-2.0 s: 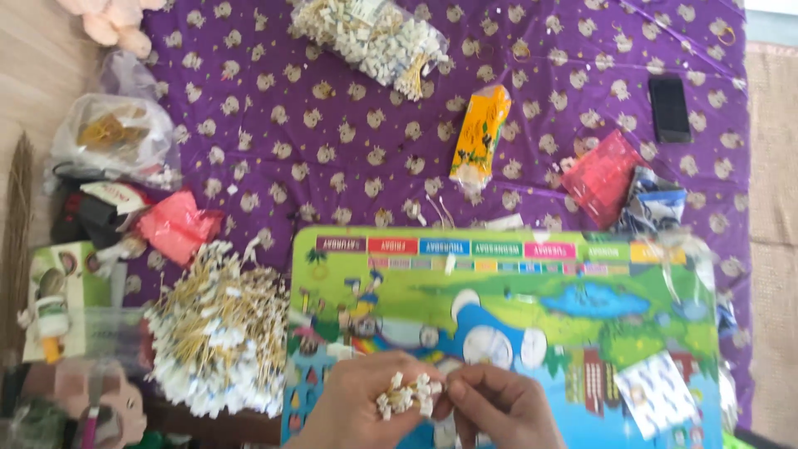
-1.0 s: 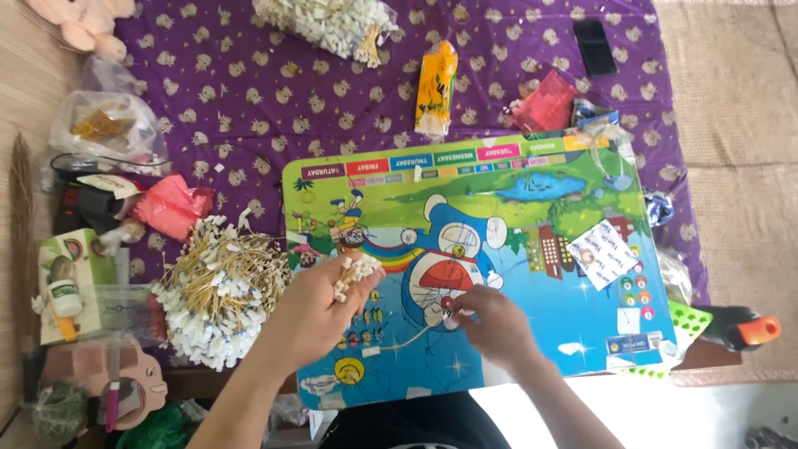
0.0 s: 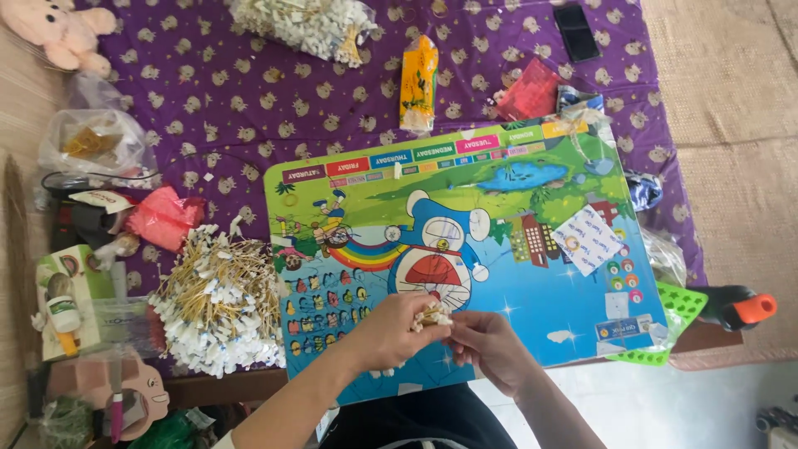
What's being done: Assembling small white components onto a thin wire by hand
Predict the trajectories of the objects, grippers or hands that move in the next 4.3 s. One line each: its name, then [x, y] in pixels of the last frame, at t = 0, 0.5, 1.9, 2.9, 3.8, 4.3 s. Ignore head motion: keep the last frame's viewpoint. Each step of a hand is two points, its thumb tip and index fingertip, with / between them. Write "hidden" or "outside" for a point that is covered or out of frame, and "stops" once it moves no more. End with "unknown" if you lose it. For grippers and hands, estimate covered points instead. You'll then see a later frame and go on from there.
bundle of yellow wires with white connectors: [424, 322] [402, 329] [410, 344] [399, 353] [397, 339] [374, 342]
left hand: [452, 329]/[442, 318] [433, 346]/[424, 344] [439, 343]/[443, 331] [422, 354]/[429, 335] [423, 349]/[430, 336] [397, 343]/[407, 333]
right hand: [447, 326]/[440, 332] [437, 339]/[428, 349] [441, 334]/[435, 344] [442, 342]/[430, 342] [435, 343]/[425, 342] [415, 338]/[407, 344]

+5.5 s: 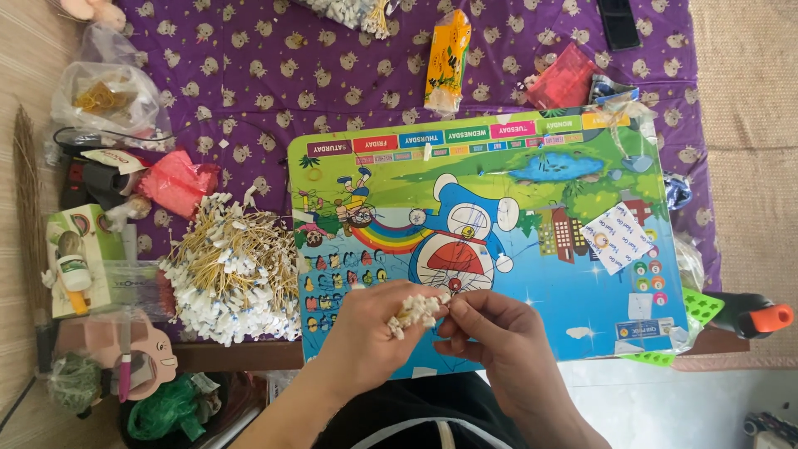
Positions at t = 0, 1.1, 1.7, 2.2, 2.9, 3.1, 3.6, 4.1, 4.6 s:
bundle of yellow wires with white connectors: [413, 314] [430, 330] [435, 352] [444, 375] [449, 383] [446, 379] [425, 371] [422, 372] [412, 322]
left hand: [427, 318]/[442, 294] [449, 339]/[456, 314] [461, 363]/[468, 324] [467, 376]/[480, 338] [467, 379]/[478, 338] [444, 368]/[477, 333] [411, 366]/[469, 336] [400, 365]/[474, 337] [454, 345]/[457, 338]
right hand: [454, 304]/[445, 310] [491, 329]/[474, 318] [495, 346]/[489, 327] [506, 353]/[498, 335] [523, 360]/[501, 332] [499, 351]/[499, 328] [485, 346]/[467, 345] [476, 341]/[458, 343] [477, 342]/[461, 351]

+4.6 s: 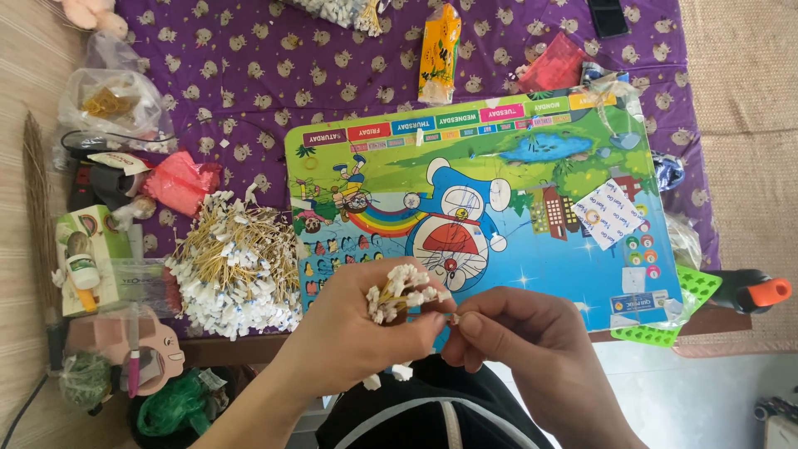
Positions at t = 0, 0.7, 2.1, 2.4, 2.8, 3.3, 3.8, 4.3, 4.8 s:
bundle of yellow wires with white connectors: [399, 302] [405, 323] [397, 318] [394, 328] [391, 321] [401, 328] [388, 326] [380, 313] [376, 317]
left hand: [439, 322]/[442, 316] [434, 331]/[447, 314] [449, 334]/[438, 329] [443, 334]/[440, 334] [428, 339]/[439, 333] [426, 342]/[424, 334] [434, 327]/[438, 310] [428, 318]/[415, 318] [428, 319]/[422, 321]
right hand: [462, 319]/[448, 330] [463, 319]/[449, 329] [462, 324]/[448, 336] [461, 326]/[448, 337] [455, 337]/[446, 348] [445, 345]/[439, 353] [460, 322]/[451, 334] [457, 319]/[445, 328] [455, 320]/[437, 324]

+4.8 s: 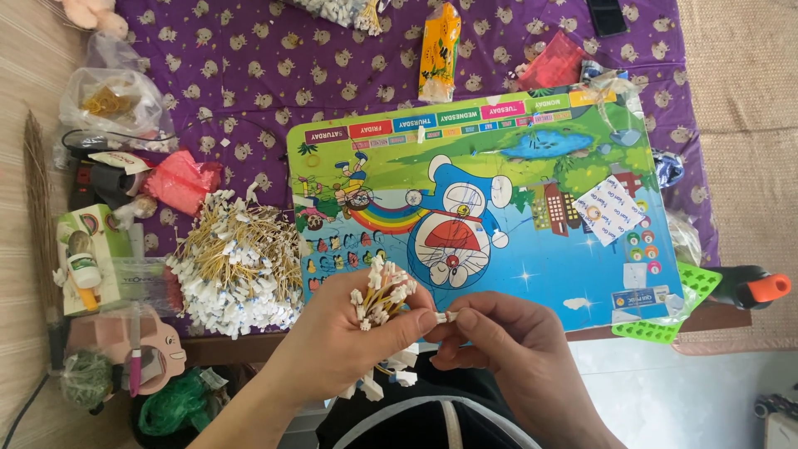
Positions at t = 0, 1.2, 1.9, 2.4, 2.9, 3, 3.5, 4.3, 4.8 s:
bundle of yellow wires with white connectors: [380, 312] [384, 307] [388, 312] [387, 321] [365, 315] [368, 317] [309, 275] hidden hidden
single thin wire with white connectors: hidden hidden hidden hidden [433, 321] [434, 322] [464, 302] [439, 293] [459, 322]
left hand: [432, 313]/[425, 316] [433, 311]/[424, 315] [441, 320]/[435, 302] [441, 322]/[427, 318] [415, 299]/[429, 309] [419, 304]/[426, 306] [339, 268]/[327, 281] [434, 298]/[429, 294] [457, 315]/[456, 339]
right hand: [458, 315]/[440, 320] [457, 312]/[443, 320] [459, 319]/[450, 333] [451, 324]/[442, 330] [459, 321]/[455, 336] [458, 319]/[455, 334] [490, 301]/[484, 306] [454, 283]/[449, 303] [471, 328]/[467, 308]

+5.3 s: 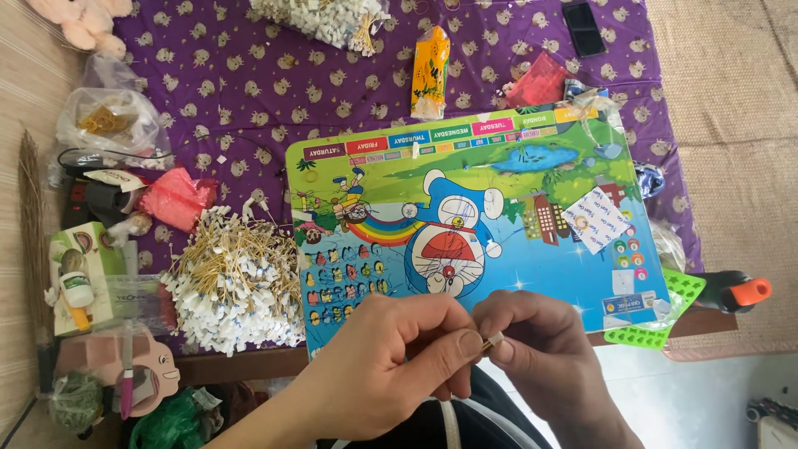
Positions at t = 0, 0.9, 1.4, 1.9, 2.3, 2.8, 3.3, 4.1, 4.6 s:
single thin wire with white connectors: [481, 347] [457, 327] [424, 334] [425, 318] [435, 312] [448, 302] [464, 290] [482, 291] [477, 299]
left hand: [483, 340]/[471, 370] [453, 335]/[451, 338] [319, 274]/[314, 273] [367, 277]/[367, 281] [437, 292]/[434, 298] [451, 283]/[458, 272] [460, 284]/[465, 281] [481, 297]/[488, 293] [485, 312]/[479, 303]
right hand: [494, 347]/[487, 335] [470, 333]/[461, 324] [462, 320]/[452, 317] [427, 297]/[422, 304] [448, 289]/[442, 299] [463, 269]/[449, 274] [487, 277]/[479, 250] [479, 290]/[466, 296] [476, 299]/[468, 307]

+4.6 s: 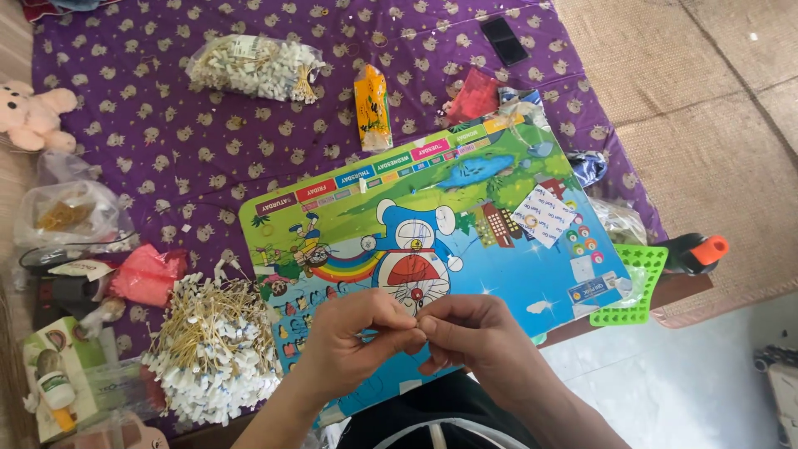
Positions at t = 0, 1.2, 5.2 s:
left hand: [421, 337]/[413, 329] [410, 337]/[419, 334] [215, 238]/[216, 240]

